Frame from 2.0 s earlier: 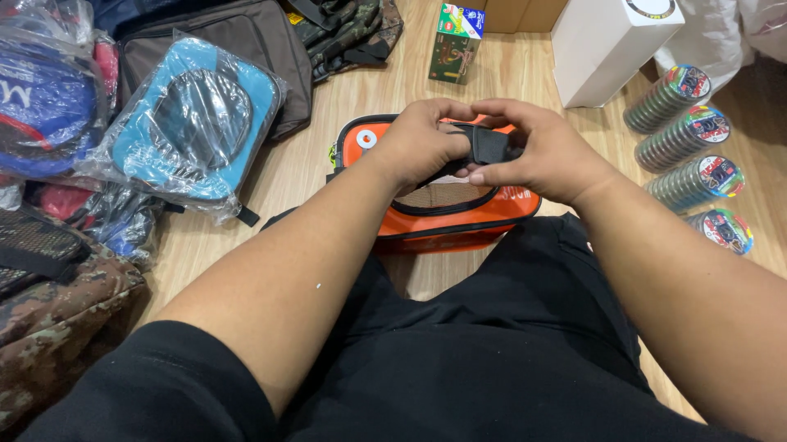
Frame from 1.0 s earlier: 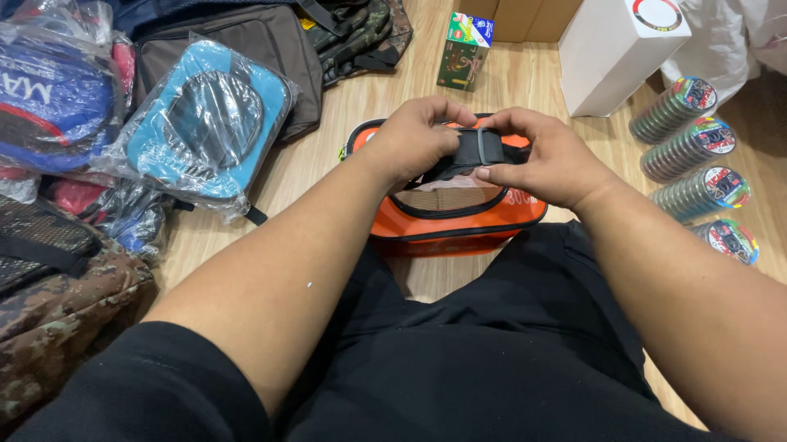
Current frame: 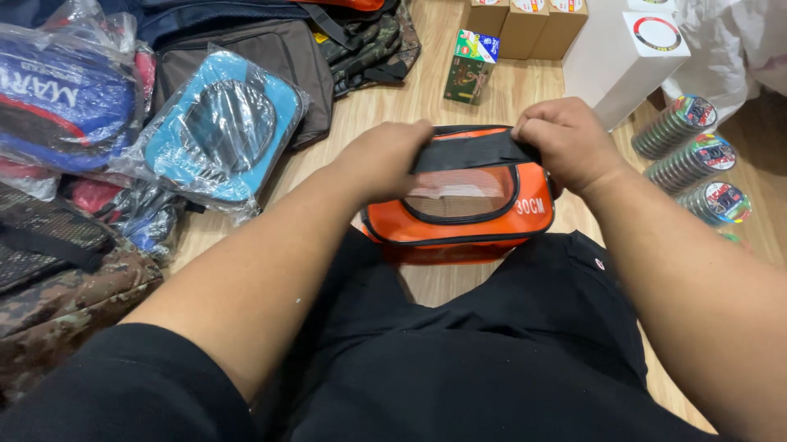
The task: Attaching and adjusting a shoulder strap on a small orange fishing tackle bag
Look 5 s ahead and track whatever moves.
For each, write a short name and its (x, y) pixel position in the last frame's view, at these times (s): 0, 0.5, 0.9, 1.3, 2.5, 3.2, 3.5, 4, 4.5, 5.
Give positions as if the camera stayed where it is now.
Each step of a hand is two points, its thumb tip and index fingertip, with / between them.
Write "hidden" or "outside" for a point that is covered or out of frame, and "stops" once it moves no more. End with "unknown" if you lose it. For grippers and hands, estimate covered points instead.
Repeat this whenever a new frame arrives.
orange tackle bag with black strap: (457, 192) (452, 189) (452, 193) (451, 191) (445, 201) (445, 205) (446, 206) (445, 207) (449, 210) (448, 214)
left hand: (416, 177)/(426, 141) (345, 197)/(356, 169) (344, 192)/(357, 167) (355, 172)/(373, 168) (388, 135)/(393, 137) (395, 141)/(401, 145) (398, 140)/(402, 141) (398, 143)/(400, 141) (399, 137)/(402, 139) (417, 147)/(413, 148)
right hand: (519, 132)/(515, 146) (507, 139)/(513, 155) (502, 158)/(503, 124) (537, 137)/(523, 99) (467, 142)/(466, 133) (450, 153)/(439, 147) (439, 139)/(440, 140) (440, 144)/(442, 144) (435, 156)/(438, 143) (437, 157)/(445, 141)

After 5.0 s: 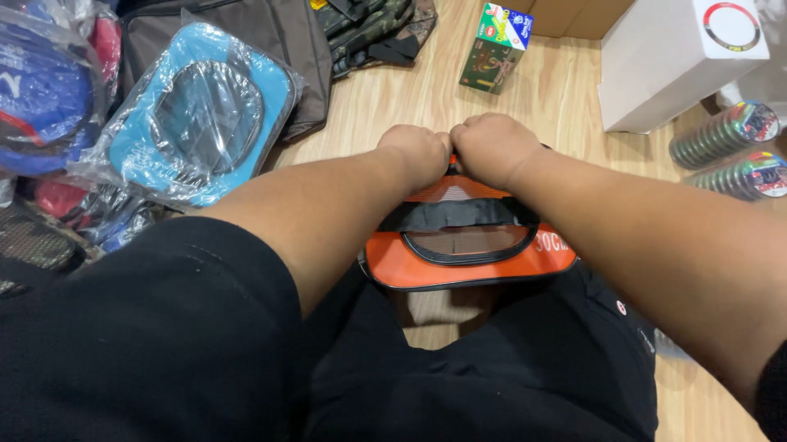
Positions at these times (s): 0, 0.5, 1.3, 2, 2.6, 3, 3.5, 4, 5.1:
orange tackle bag with black strap: (467, 223) (468, 226) (471, 226) (475, 220) (481, 221) (484, 221) (480, 212) (484, 218) (404, 148)
left hand: (436, 150)/(431, 148) (429, 156)/(425, 155) (427, 148)/(428, 147) (423, 139)/(420, 146) (445, 152)/(440, 142) (444, 138)/(443, 142) (416, 138)/(399, 135) (401, 197)/(377, 211) (301, 153)/(276, 146)
right hand: (458, 162)/(468, 143) (471, 153)/(464, 138) (470, 160)/(460, 141) (481, 151)/(477, 140) (485, 143)/(486, 149) (487, 136)/(485, 147) (554, 138)/(562, 141) (617, 158)/(588, 178) (535, 118)/(502, 125)

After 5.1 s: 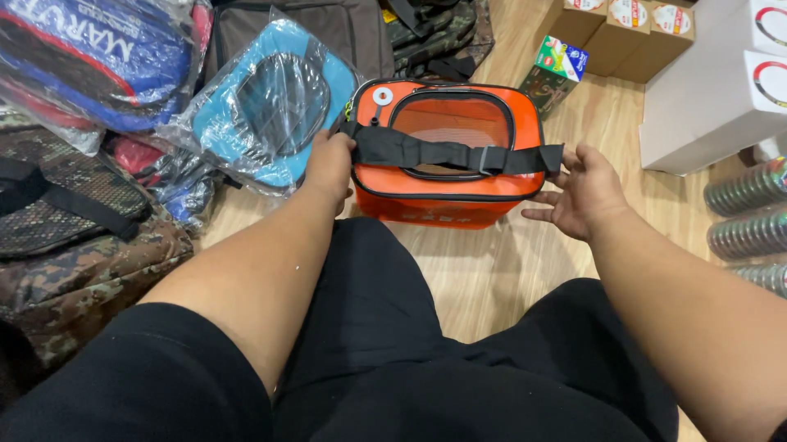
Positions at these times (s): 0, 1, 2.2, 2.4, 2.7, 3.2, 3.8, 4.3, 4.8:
orange tackle bag with black strap: (448, 152) (439, 150) (448, 156) (448, 159) (445, 157) (449, 157) (442, 157) (455, 175) (473, 176)
left hand: (353, 141)/(328, 132) (428, 172)/(433, 138) (484, 107)/(475, 123) (480, 106)/(475, 122) (469, 101)/(470, 121) (483, 99)/(447, 126) (424, 121)/(450, 121) (455, 89)/(437, 97) (413, 105)/(422, 64)
right hand: (580, 142)/(545, 145) (488, 172)/(490, 153) (518, 144)/(506, 104) (519, 145)/(506, 105) (491, 152)/(488, 95) (485, 150)/(484, 104) (471, 159)/(470, 102) (515, 98)/(508, 106) (564, 87)/(563, 86)

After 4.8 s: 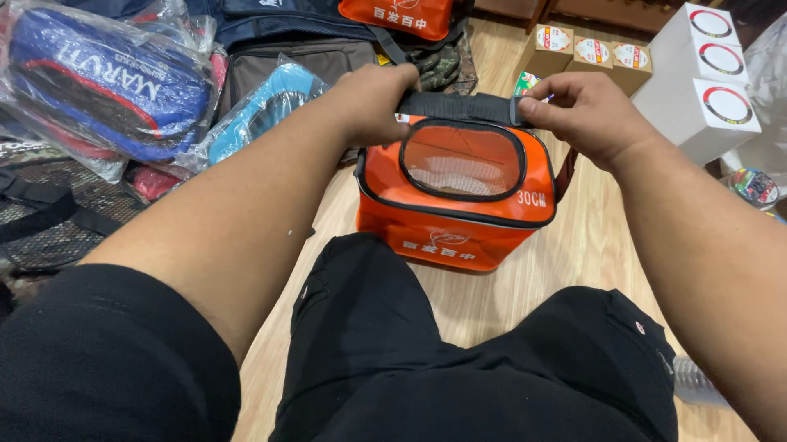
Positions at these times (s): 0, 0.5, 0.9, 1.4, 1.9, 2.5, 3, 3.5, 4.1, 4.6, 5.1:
orange tackle bag with black strap: (457, 189) (452, 123) (387, 12) outside outside outside stops
orange tackle bag with black strap: (396, 16) (396, 16) (396, 16) (396, 16) (396, 16) (396, 16) outside outside outside outside (446, 49)
left hand: (402, 130)/(407, 96) (383, 39)/(393, 25) outside outside outside outside outside outside outside outside outside
right hand: (525, 108)/(525, 108) (507, 44)/(505, 25) outside outside (354, 13)/outside outside outside outside outside outside (573, 54)/(568, 54)

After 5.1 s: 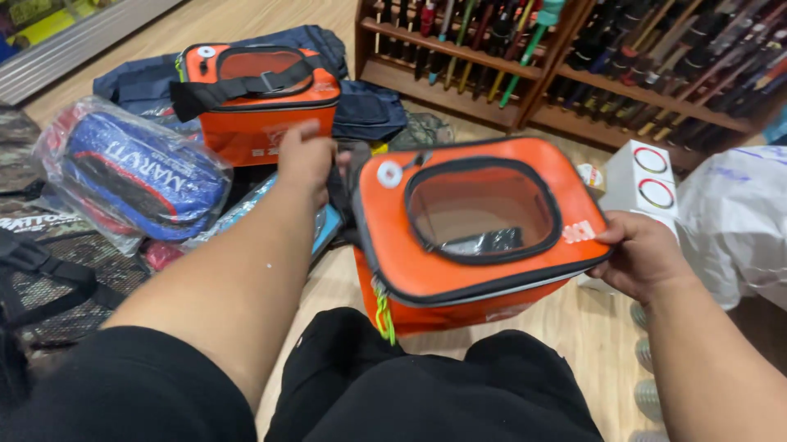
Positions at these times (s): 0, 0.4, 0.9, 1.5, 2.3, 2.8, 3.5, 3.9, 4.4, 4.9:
orange tackle bag with black strap: (477, 233) (473, 217) (475, 247) (452, 260) (465, 245) (462, 246) (465, 249) (477, 255) (473, 271) (480, 286)
left hand: (330, 153)/(318, 124) (455, 116)/(489, 50) (330, 211)/(330, 207) (444, 166)/(446, 157) (445, 139)/(448, 117) (416, 158)/(422, 132) (454, 164)/(447, 132) (457, 178)/(455, 138) (434, 180)/(428, 160) (476, 196)/(486, 164)
right hand: (608, 235)/(602, 234) (581, 254)/(574, 254) (559, 275)/(564, 272) (523, 301)/(518, 287) (531, 287)/(528, 290) (532, 264)/(537, 259) (534, 251)/(542, 244) (554, 245)/(550, 211) (587, 219)/(581, 183) (557, 197)/(559, 140)

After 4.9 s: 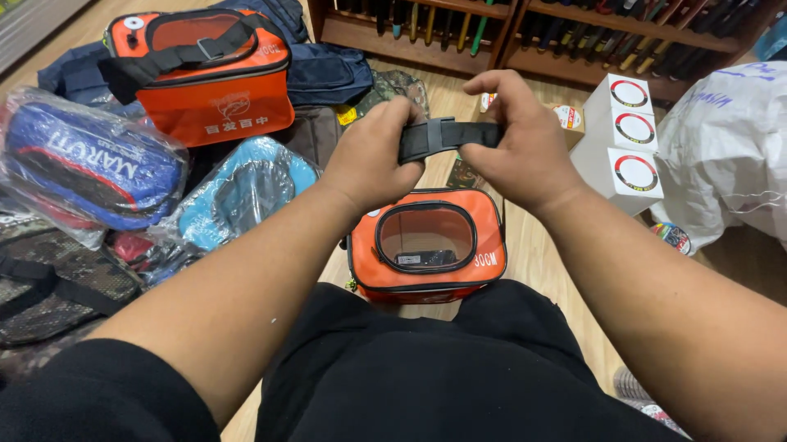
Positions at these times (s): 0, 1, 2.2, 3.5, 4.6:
orange tackle bag with black strap: (425, 244) (409, 234) (415, 233) (433, 227) (464, 212)
left hand: (409, 159)/(413, 125) (338, 252)/(344, 223) (313, 242)/(321, 234) (348, 196)/(356, 196) (440, 195)/(431, 180)
right hand: (479, 148)/(471, 93) (533, 120)/(527, 94) (520, 127)/(514, 120) (455, 226)/(453, 199) (507, 209)/(518, 189)

